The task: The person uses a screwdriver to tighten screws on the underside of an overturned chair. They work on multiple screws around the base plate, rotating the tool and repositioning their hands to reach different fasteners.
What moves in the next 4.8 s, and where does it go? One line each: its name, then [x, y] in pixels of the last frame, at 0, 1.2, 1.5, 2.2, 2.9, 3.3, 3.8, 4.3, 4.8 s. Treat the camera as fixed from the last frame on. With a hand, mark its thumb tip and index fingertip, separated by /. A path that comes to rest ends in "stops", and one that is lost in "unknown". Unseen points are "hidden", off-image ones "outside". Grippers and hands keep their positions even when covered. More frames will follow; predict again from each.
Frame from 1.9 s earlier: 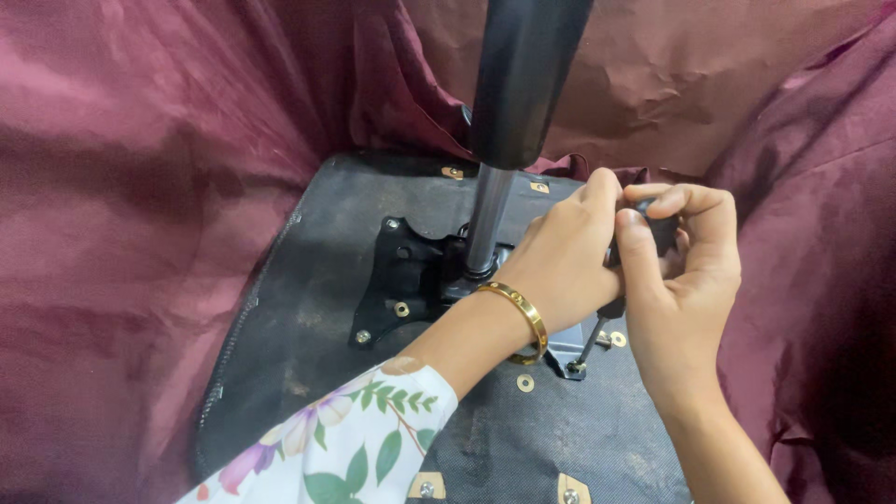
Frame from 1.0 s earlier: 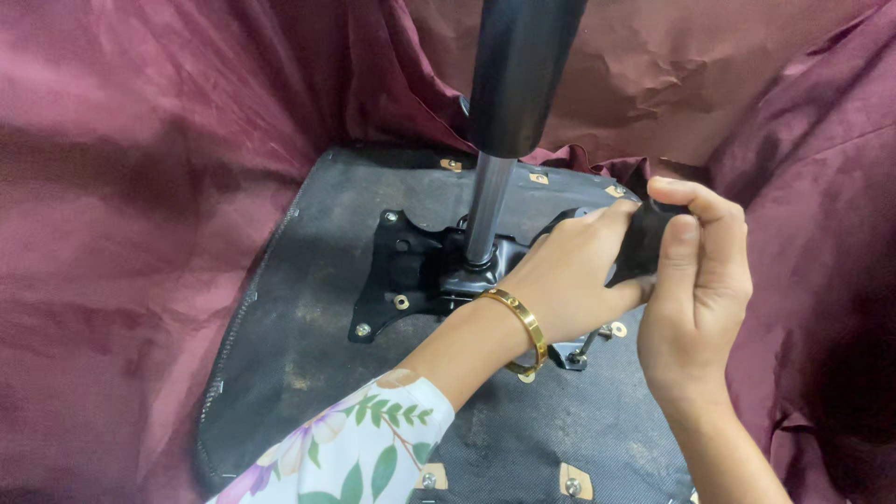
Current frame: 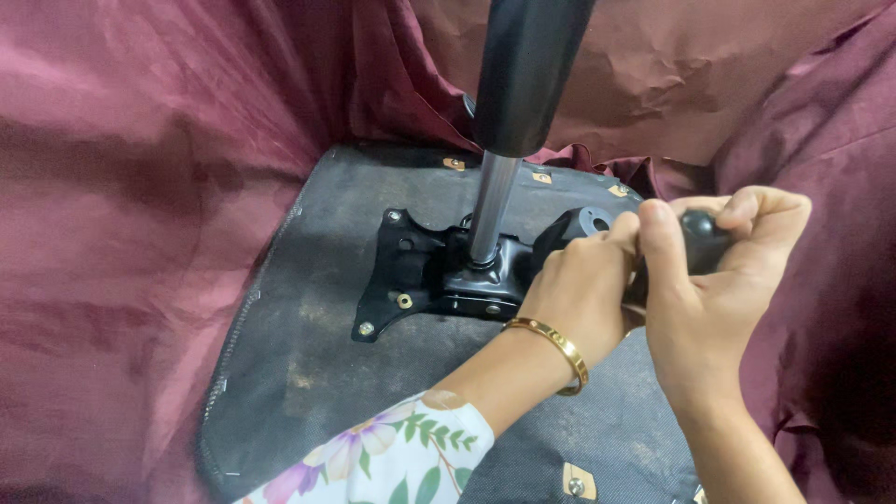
black-handled screwdriver: [640, 280] [663, 277] [657, 274] [660, 282] [648, 276] [641, 285] [646, 276] [654, 278] [651, 288]
left hand: [648, 297]/[627, 249] [658, 303]/[647, 272] [669, 303]/[629, 267] [669, 316]/[643, 270] [654, 315]/[649, 252] [649, 321]/[645, 266] [658, 308]/[646, 259] [653, 311]/[649, 232] [666, 315]/[661, 244]
right hand: [658, 207]/[716, 221] [756, 202]/[720, 213] [757, 198]/[716, 213] [742, 205]/[699, 228] [727, 209]/[682, 228] [707, 209]/[668, 228] [735, 208]/[683, 229] [734, 199]/[720, 195] [727, 197]/[739, 189]

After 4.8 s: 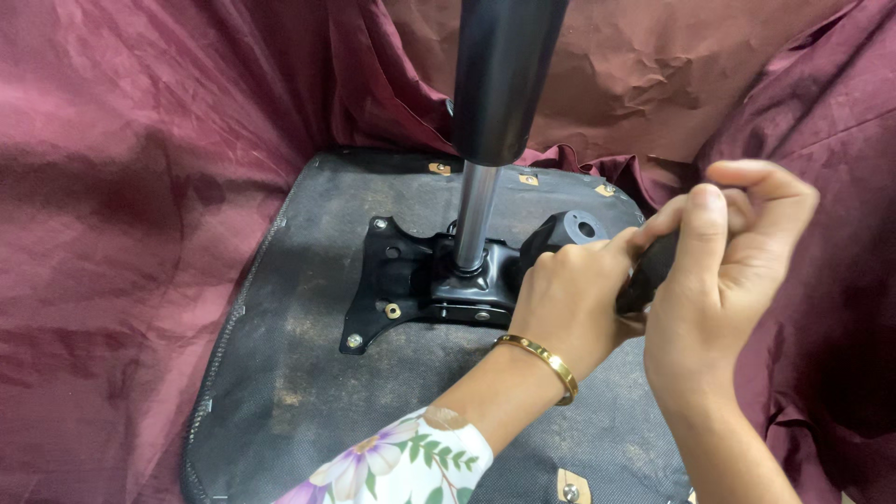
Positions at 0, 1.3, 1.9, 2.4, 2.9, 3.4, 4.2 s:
black-handled screwdriver: [637, 287] [654, 293] [637, 297] [655, 296] [652, 298] [648, 286] [649, 284]
left hand: [654, 313]/[646, 242] [652, 333]/[639, 297] [639, 346]/[626, 299] [660, 332]/[630, 288] [654, 322]/[651, 278] [667, 313]/[640, 270] [665, 318]/[638, 284]
right hand: [709, 195]/[720, 186] [798, 216]/[698, 266] [701, 229]/[667, 242] [796, 223]/[719, 243] [720, 228]/[721, 205] [743, 211]/[698, 231] [705, 216]/[683, 224]

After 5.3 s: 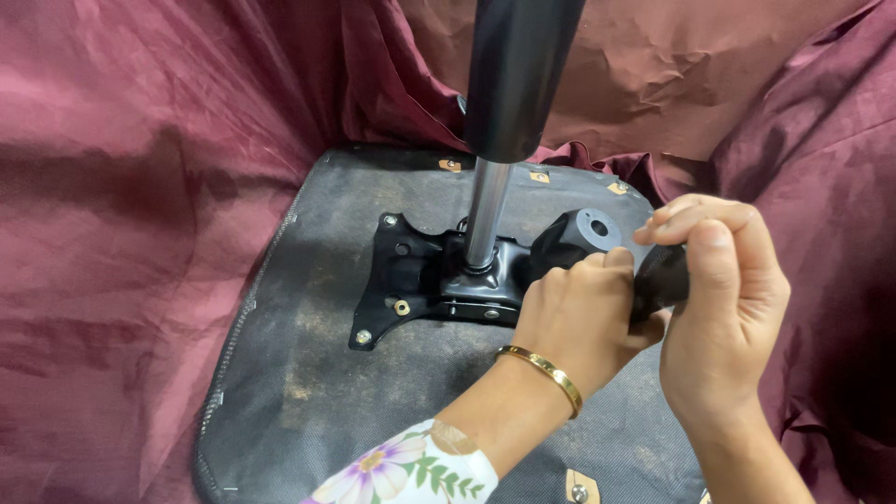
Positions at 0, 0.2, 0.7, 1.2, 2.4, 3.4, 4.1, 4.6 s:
black-handled screwdriver: [648, 290] [656, 293] [678, 292] [679, 278] [667, 288] [694, 321] [688, 313] [681, 311]
left hand: [661, 320]/[618, 289] [668, 334]/[645, 287] [680, 331]/[636, 287] [672, 306]/[666, 266] [683, 323]/[655, 275] [579, 364]/[574, 344] stops
right hand: [710, 230]/[675, 244] [701, 227]/[683, 251] [786, 235]/[746, 235] [797, 219]/[734, 223] [768, 217]/[715, 228] [811, 281]/[789, 278] [805, 263]/[780, 265] [790, 262]/[775, 260]

